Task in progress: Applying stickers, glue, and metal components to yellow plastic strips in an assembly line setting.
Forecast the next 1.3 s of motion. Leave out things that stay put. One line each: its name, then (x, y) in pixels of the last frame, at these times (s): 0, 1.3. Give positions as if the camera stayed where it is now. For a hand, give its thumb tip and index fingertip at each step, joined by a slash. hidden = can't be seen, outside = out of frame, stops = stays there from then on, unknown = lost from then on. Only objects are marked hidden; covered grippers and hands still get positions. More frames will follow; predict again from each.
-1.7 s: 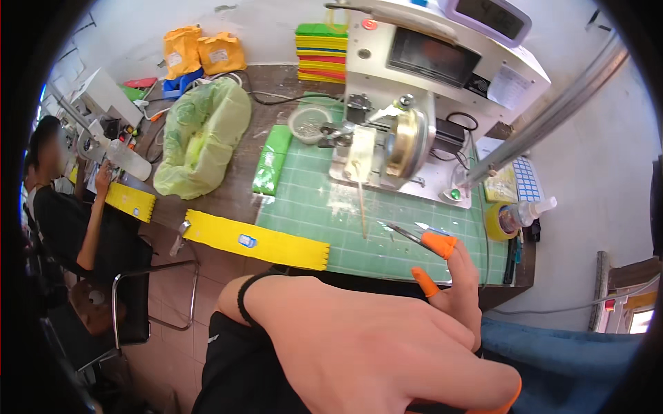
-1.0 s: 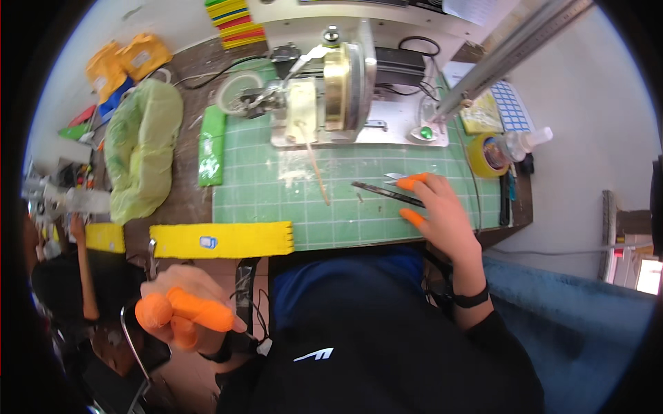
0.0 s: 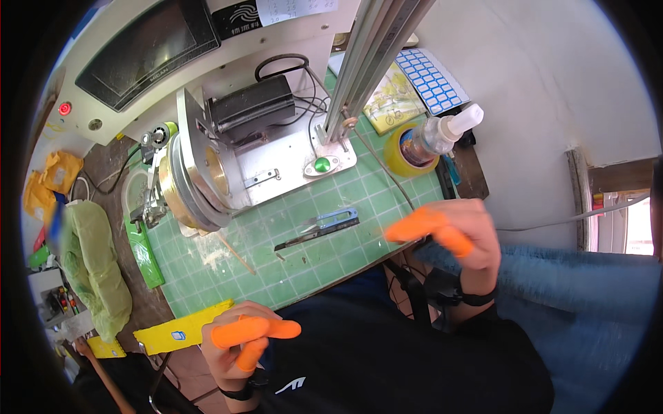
left hand: (266, 344)/(264, 323) (266, 319)/(242, 294)
right hand: (424, 247)/(409, 236) (300, 352)/(237, 325)

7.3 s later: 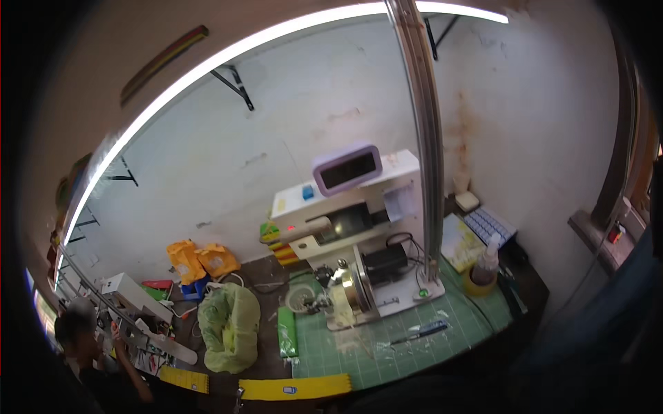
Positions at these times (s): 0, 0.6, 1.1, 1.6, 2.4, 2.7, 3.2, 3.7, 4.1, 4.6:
left hand: outside/(164, 398) (311, 396)/(314, 389) (384, 391)/(384, 381) (349, 372)/(346, 361) (298, 332)/(298, 322) (330, 383)/(325, 370) (328, 394)/(332, 378) (289, 294)/(290, 289) (303, 301)/(304, 300) (302, 299)/(298, 297)

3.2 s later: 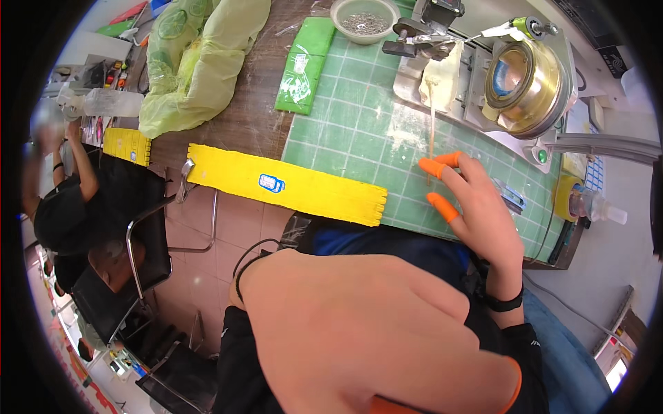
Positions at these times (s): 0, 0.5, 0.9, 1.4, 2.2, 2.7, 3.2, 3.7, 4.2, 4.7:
left hand: (442, 410)/(470, 371) outside (355, 24)/(357, 22) (360, 20)/(352, 14) (368, 9)/(364, 10) (371, 16)/(363, 2) (345, 43)/(341, 32) (389, 194)/(374, 156) (377, 191)/(376, 153) (314, 83)/(316, 62)
right hand: (436, 199)/(430, 166) (430, 193)/(424, 169) (447, 201)/(444, 187) (444, 194)/(440, 179) (455, 191)/(460, 184) (469, 186)/(468, 171) (479, 191)/(477, 171) (411, 204)/(419, 170) (438, 176)/(453, 169) (475, 142)/(480, 136)

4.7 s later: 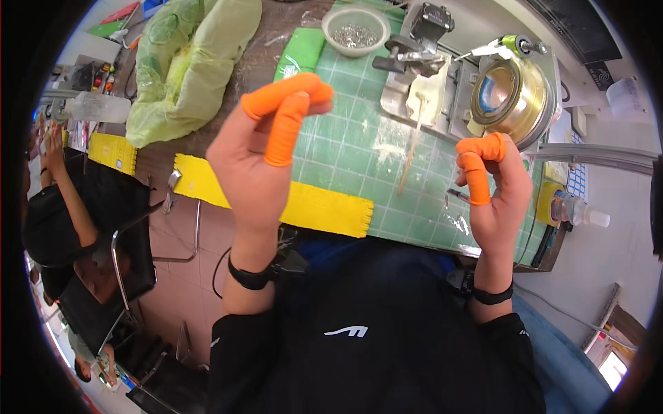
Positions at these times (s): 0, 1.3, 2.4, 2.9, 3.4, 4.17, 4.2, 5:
left hand: (303, 103)/(305, 81) (358, 169)/(369, 157) (416, 182)/(427, 170) (411, 177)/(419, 172) (401, 220)/(414, 210) (360, 78)/(373, 66) (364, 75)/(377, 63) (401, 60)/(406, 47)
right hand: (459, 159)/(464, 153) (429, 188)/(423, 165) (429, 210)/(430, 189) (424, 211)/(426, 198) (430, 230)/(444, 216) (410, 158)/(416, 141) (400, 152)/(406, 134) (422, 96)/(423, 89)

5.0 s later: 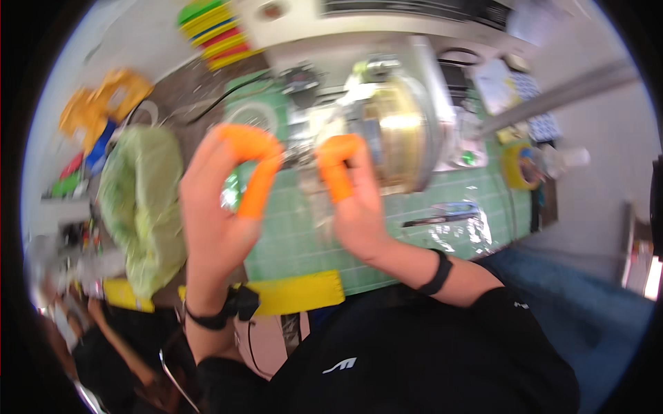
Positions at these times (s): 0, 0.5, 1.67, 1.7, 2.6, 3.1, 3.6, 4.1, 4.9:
small metal pin: hidden (313, 153) hidden hidden (316, 143) (314, 137) hidden hidden hidden
left hand: (273, 164)/(268, 153) (288, 152)/(288, 143) (289, 167)/(287, 132) (291, 167)/(294, 136) (300, 169)/(300, 161) (297, 165)/(303, 157) (271, 195)/(273, 186) (273, 234)/(268, 215) (570, 413)/(588, 381)
right hand: (324, 164)/(322, 156) (329, 153)/(325, 145) (320, 153)/(328, 144) (320, 154)/(328, 144) (322, 150)/(326, 142) (334, 137)/(325, 137) (323, 142)/(319, 141) (342, 236)/(324, 239) (560, 233)/(535, 235)

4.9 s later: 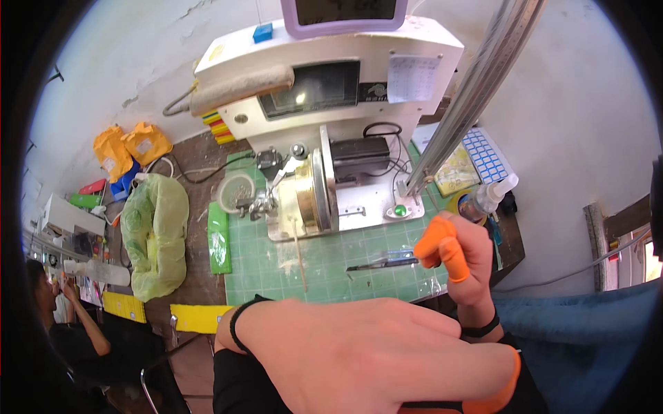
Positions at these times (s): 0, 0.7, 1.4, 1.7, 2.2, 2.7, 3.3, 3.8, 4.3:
left hand: outside/(485, 377) (445, 360)/(457, 341) outside/(480, 398) outside (109, 383)/(229, 341) (190, 329)/(255, 338) (184, 298)/(250, 296) (215, 286)/(286, 294) (215, 285)/(284, 290)
right hand: (436, 244)/(422, 253) (475, 185)/(458, 185) (496, 169)/(489, 143) (478, 172)/(477, 146) (514, 152)/(512, 125) (509, 86)/(524, 74) (522, 92)/(521, 85) (518, 97)/(518, 95) (521, 157)/(518, 154)

